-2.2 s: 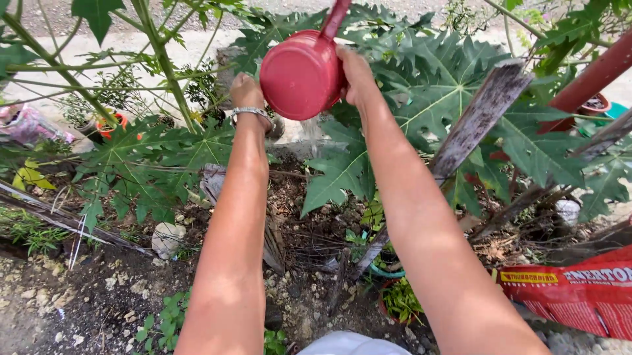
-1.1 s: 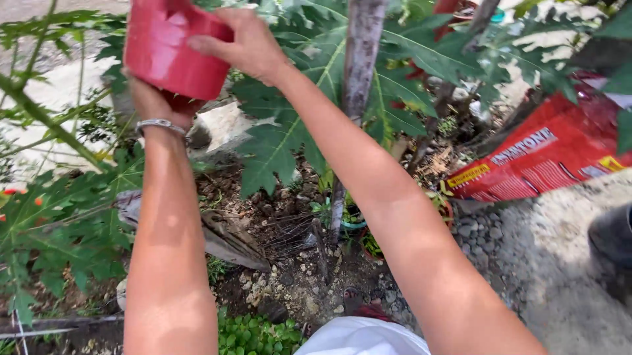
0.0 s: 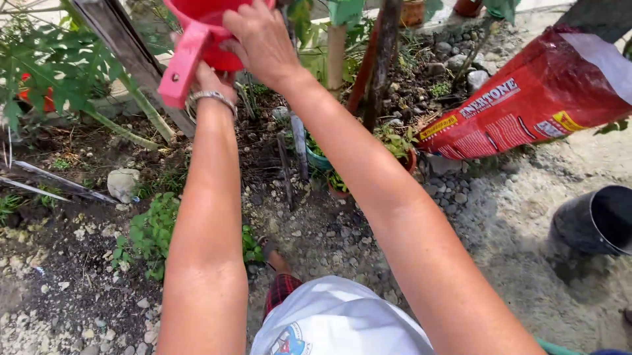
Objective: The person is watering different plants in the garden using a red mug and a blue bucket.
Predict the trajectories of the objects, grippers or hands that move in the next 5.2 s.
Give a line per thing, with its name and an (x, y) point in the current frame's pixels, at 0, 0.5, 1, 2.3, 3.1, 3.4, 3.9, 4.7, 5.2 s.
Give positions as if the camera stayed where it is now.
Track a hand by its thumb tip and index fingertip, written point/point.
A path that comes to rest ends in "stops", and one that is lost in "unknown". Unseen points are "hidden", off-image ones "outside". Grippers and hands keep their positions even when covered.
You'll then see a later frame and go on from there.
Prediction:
red plastic mug with long handle: (215, 30) (332, 117) (525, 219) outside outside outside outside outside outside
left hand: (173, 41)/(195, 36) (307, 144)/(314, 139) (469, 202)/(472, 209) outside outside outside outside outside outside
right hand: (224, 43)/(231, 28) (342, 154)/(346, 147) (539, 251)/(538, 248) outside outside outside outside outside outside

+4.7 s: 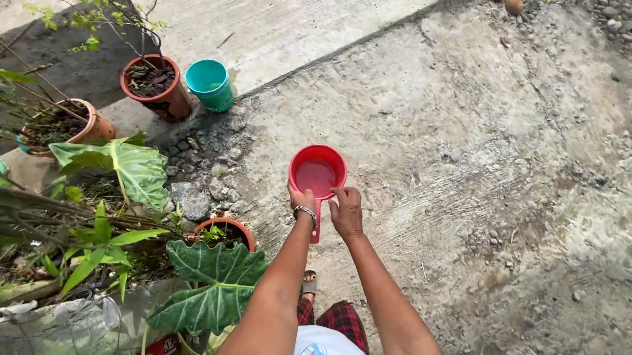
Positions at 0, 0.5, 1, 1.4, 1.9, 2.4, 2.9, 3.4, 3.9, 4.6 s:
red plastic mug with long handle: (317, 173) (269, 124) (229, 86) (206, 57) (185, 33) (182, 41) (183, 30) (163, 8) (178, 88) (239, 239)
small turquoise bucket: (209, 85) (209, 85) (209, 85) (209, 85) (209, 85) (187, 86) (197, 85) (190, 76) (196, 124) (275, 245)
left hand: (308, 192)/(288, 178) (268, 146)/(248, 143) (237, 109)/(219, 110) (210, 81)/(204, 80) (184, 68)/(191, 71) (193, 81)/(191, 92) (193, 82)/(188, 93) (189, 79)/(179, 90) (212, 120)/(212, 141) (293, 238)/(304, 253)
right hand: (330, 202)/(333, 190) (285, 132)/(292, 135) (243, 92)/(247, 102) (215, 59)/(219, 68) (199, 38)/(201, 46) (196, 45)/(196, 52) (194, 35)/(194, 42) (183, 17)/(184, 26) (196, 79)/(208, 84) (243, 214)/(255, 213)

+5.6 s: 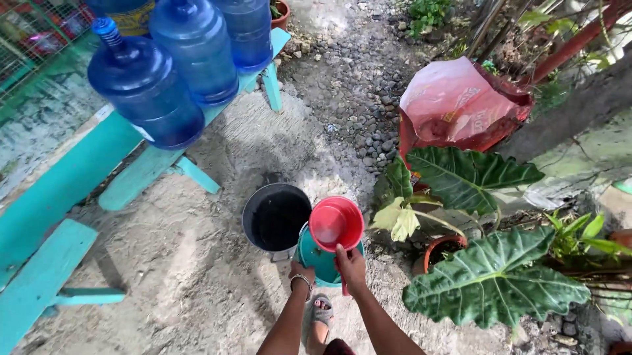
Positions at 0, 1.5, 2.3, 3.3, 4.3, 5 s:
red plastic mug with long handle: (336, 224) (342, 206) (340, 212) stops
small turquoise bucket: (325, 254) (342, 217) stops
large gray metal pot: (276, 217) (283, 221) (286, 225) (291, 195) (294, 189) (284, 216)
left hand: (313, 263)/(300, 259) (319, 224)/(321, 221) (251, 225)/(246, 223) (322, 173)/(321, 168) (294, 158)/(293, 153) (245, 211)/(238, 213)
right hand: (339, 245)/(338, 250) (350, 218)/(352, 219) (324, 230)/(330, 222) (324, 212)/(327, 203) (320, 208)/(328, 198) (319, 209)/(323, 201)

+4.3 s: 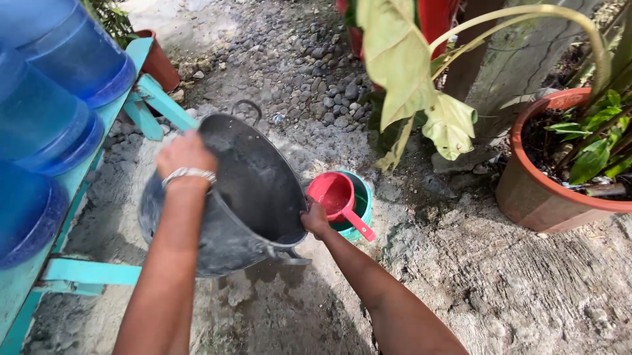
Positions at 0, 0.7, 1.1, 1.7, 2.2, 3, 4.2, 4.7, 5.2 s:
red plastic mug with long handle: (331, 195) (331, 195) (328, 195) (317, 179) (289, 175) (114, 216) outside outside outside
large gray metal pot: (227, 197) (251, 254) (236, 249) stops
left hand: (197, 152)/(193, 148) (207, 289)/(200, 300) (221, 265)/(198, 254) (304, 214)/(287, 199) (286, 214)/(261, 224) (220, 284)/(182, 246) (10, 8)/(17, 6) (52, 4)/outside outside
right hand: (300, 212)/(303, 193) (299, 214)/(298, 200) (333, 221)/(333, 199) (330, 213)/(323, 210) (302, 241)/(293, 233) unknown

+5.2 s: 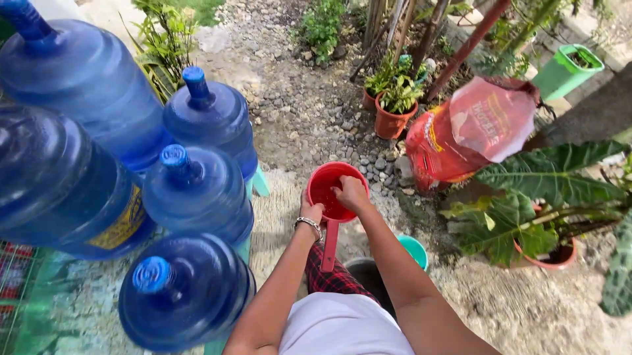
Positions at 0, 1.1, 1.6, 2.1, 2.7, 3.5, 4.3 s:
red plastic mug with long handle: (337, 192) (366, 86) (396, 73) (416, 6) outside outside outside
left hand: (323, 207)/(308, 186) (354, 91)/(354, 80) (382, 76)/(386, 63) (402, 9)/(407, 2) outside outside outside
right hand: (332, 188)/(339, 184) (362, 78)/(368, 77) (388, 86)/(387, 89) outside (427, 8)/(423, 14) outside outside

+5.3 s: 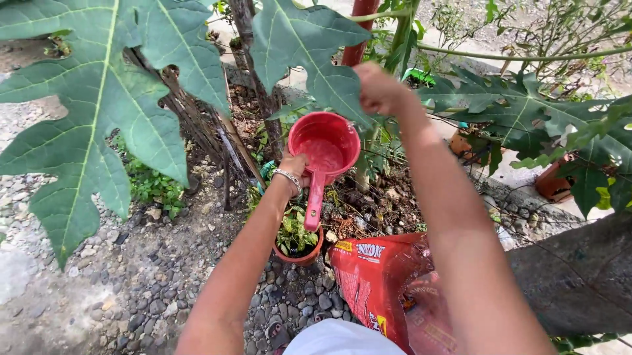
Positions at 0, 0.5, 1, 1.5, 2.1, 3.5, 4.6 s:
red plastic mug with long handle: (324, 145) (325, 148) (333, 170) (269, 172) (256, 183) (113, 222) (44, 148)
left hand: (310, 159)/(297, 143) (310, 163)/(302, 150) (314, 180)/(306, 160) (259, 188)/(244, 170) (224, 184)/(232, 180) (103, 234)/(100, 216) (34, 151)/(33, 141)
right hand: (343, 82)/(351, 93) (375, 82)/(383, 90) (312, 182)/(310, 188) (301, 132)/(304, 144) (294, 173)/(293, 163) (175, 199)/(178, 198) (37, 126)/(38, 130)

